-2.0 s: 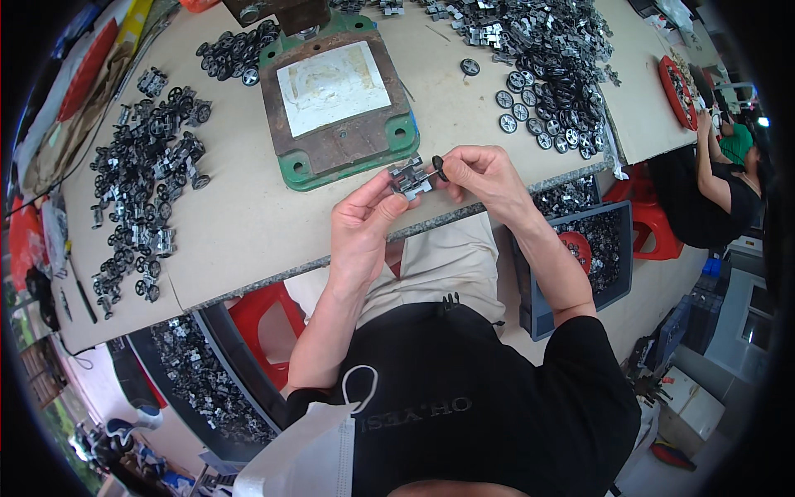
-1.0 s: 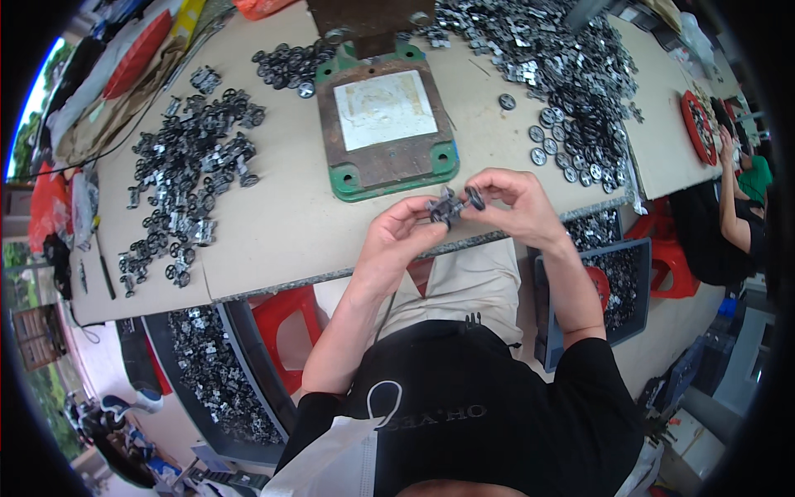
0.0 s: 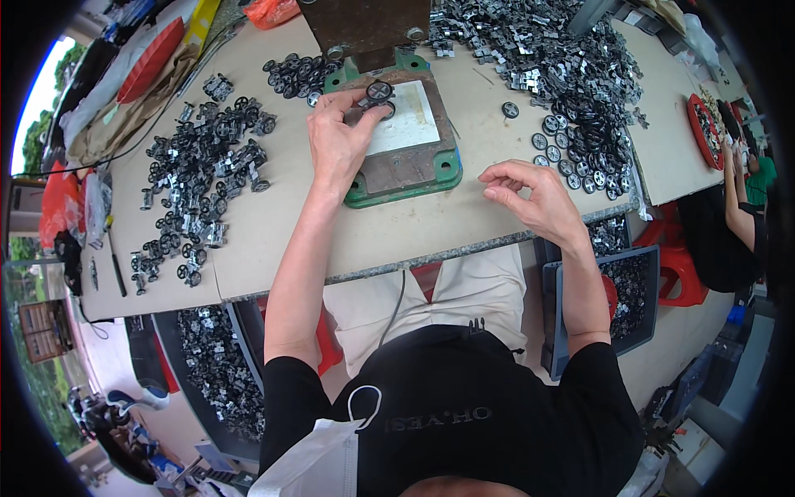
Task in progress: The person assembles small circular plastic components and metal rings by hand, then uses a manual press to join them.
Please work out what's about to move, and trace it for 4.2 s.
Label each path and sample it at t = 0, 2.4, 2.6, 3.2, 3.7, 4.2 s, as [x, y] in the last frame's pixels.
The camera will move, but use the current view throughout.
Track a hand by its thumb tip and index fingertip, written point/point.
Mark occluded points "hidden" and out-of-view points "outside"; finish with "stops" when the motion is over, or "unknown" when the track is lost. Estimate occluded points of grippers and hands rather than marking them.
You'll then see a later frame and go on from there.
grey metal bracket with axle and wheel: [370, 106] [366, 110] [355, 144] hidden hidden hidden
small black spoked wheel: [379, 91] [351, 94] [339, 126] hidden hidden hidden
left hand: [382, 110]/[367, 95] [344, 128]/[344, 111] [355, 149]/[359, 125] [233, 131]/[215, 119] [312, 106]/[312, 91] [324, 137]/[323, 114]

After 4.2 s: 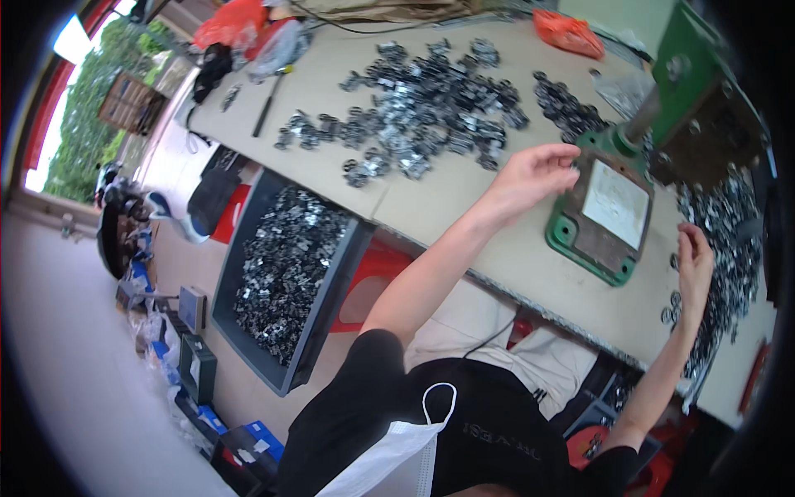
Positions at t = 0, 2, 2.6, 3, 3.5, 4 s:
grey metal bracket: hidden [665, 260] [634, 289] [631, 288] [628, 297] [620, 295]
left hand: [570, 177]/[573, 157] [582, 286]/[594, 274] [589, 295]/[596, 273] [588, 297]/[597, 272] [586, 297]/[595, 278] [585, 299]/[594, 280]
right hand: [683, 232]/[680, 225] [661, 270]/[666, 258] [629, 300]/[628, 284] [626, 298]/[623, 286] [618, 304]/[620, 296] [609, 303]/[609, 296]

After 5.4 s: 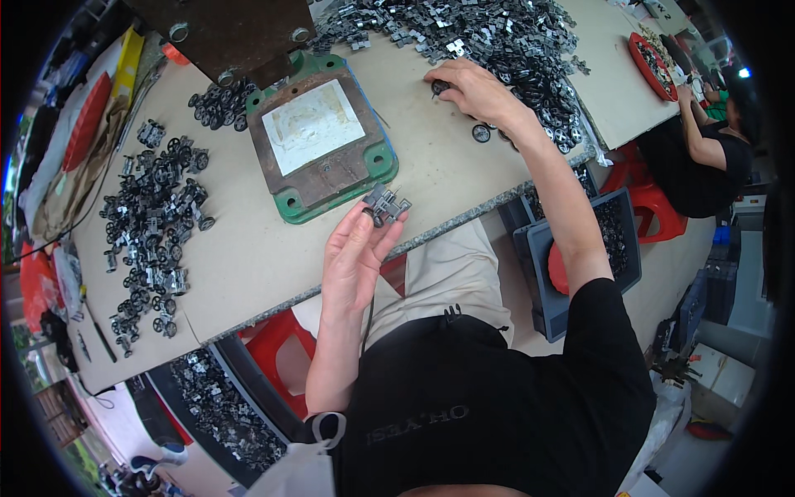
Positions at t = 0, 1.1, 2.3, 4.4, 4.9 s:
small black spoked wheel: [373, 216] [381, 219] hidden [304, 122] [310, 118]
grey metal bracket: [386, 205] [395, 208] [354, 167] [291, 116] [297, 114]
small black spoked wheel: [441, 87] [413, 189] [355, 159] [288, 106] [297, 104]
left hand: [363, 217]/[376, 196] [378, 220]/[385, 193] [346, 180]/[340, 157] [308, 114]/[295, 109] [300, 119]/[289, 112]
right hand: [446, 88]/[433, 72] [430, 198]/[409, 174] [410, 185]/[399, 163] unknown

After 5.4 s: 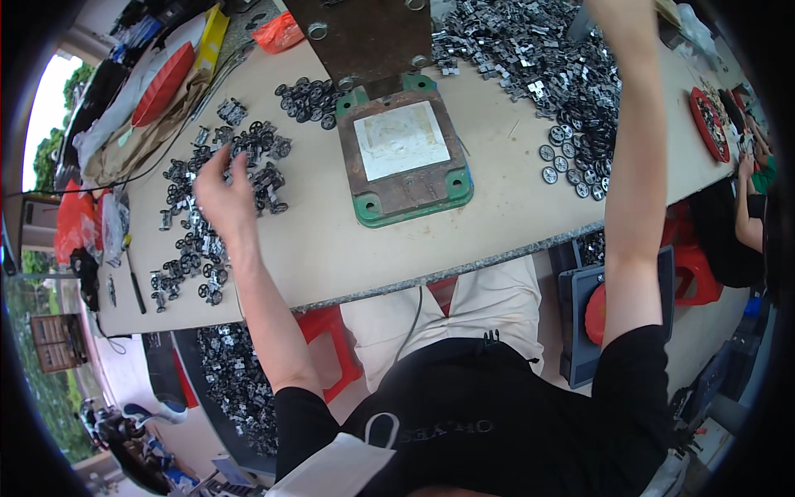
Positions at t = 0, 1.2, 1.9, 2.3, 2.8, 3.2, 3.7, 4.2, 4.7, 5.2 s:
small black spoked wheel: hidden [405, 226] [438, 238] [437, 235] [441, 235] [440, 237] [438, 231] [441, 228] [440, 230] [443, 240]
thin metal axle pin: hidden [467, 148] [442, 231] [447, 228] [452, 225] [452, 222] [453, 219] [461, 215] [459, 218] [456, 226]
grey metal bracket: hidden hidden hidden hidden hidden [494, 106] [483, 115] [482, 190] [480, 195] [475, 203]
left hand: [250, 150]/[233, 140] [388, 233]/[402, 200] [422, 239]/[437, 215] [431, 242]/[434, 213] [429, 237]/[442, 215] [429, 238]/[441, 216] [427, 234]/[434, 212] [443, 234]/[439, 211] [442, 237]/[436, 211] [443, 243]/[434, 216]
right hand: outside [476, 163]/[471, 157] [452, 229]/[449, 219] [454, 233]/[453, 224] [526, 133]/[522, 117] [512, 108]/[498, 91] [485, 130]/[487, 112] [487, 205]/[477, 181] [481, 210]/[475, 191] [475, 220]/[470, 203]

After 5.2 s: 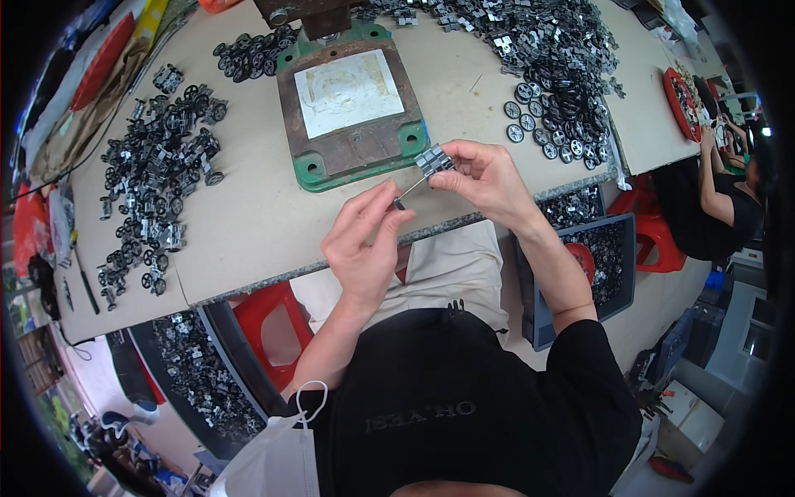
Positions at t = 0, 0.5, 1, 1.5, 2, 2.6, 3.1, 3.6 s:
small black spoked wheel: [397, 204] [392, 195] [390, 195] [396, 198] [402, 200] [402, 201] [413, 210] [335, 85]
thin metal axle pin: [412, 188] [418, 177] [417, 186] [423, 177] [431, 180] [435, 186] hidden hidden
grey metal bracket: [434, 162] [408, 183] [407, 185] [412, 187] [417, 188] [416, 193] [419, 202] [330, 75]
small black spoked wheel: [512, 109] [512, 109] [506, 109] [456, 142] [449, 169] [444, 180] [436, 192] [336, 62]
left hand: [397, 207]/[386, 177] [384, 199]/[388, 173] [377, 196]/[393, 176] [387, 196]/[400, 177] [394, 200]/[404, 178] [402, 206]/[400, 179] [412, 215]/[409, 182] [333, 82]/[323, 68]
right hand: [434, 180]/[428, 161] [457, 149]/[449, 126] [504, 119]/[505, 104] [471, 155]/[456, 133] [456, 177]/[435, 157] [448, 184]/[429, 167] [438, 202]/[434, 188] [438, 176]/[434, 156]

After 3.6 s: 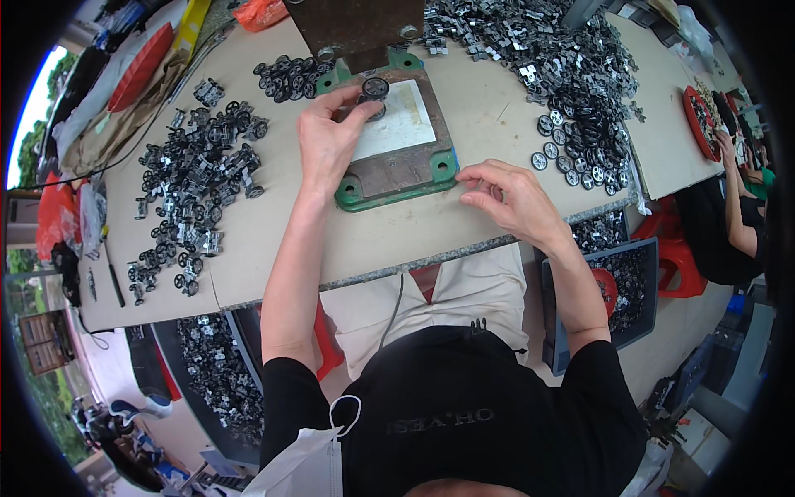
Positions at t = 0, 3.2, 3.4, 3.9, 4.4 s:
small black spoked wheel: hidden [286, 113] [385, 205] [412, 208] [420, 206]
thin metal axle pin: [503, 111] hidden [481, 111] [419, 196] [427, 202]
left hand: [372, 106]/[362, 92] [295, 126]/[288, 103] [375, 212]/[383, 177] [399, 213]/[413, 185] [409, 209]/[421, 184]
right hand: [467, 198]/[464, 179] [505, 111]/[503, 106] [487, 121]/[482, 115] [436, 185]/[428, 177] [434, 200]/[431, 194]

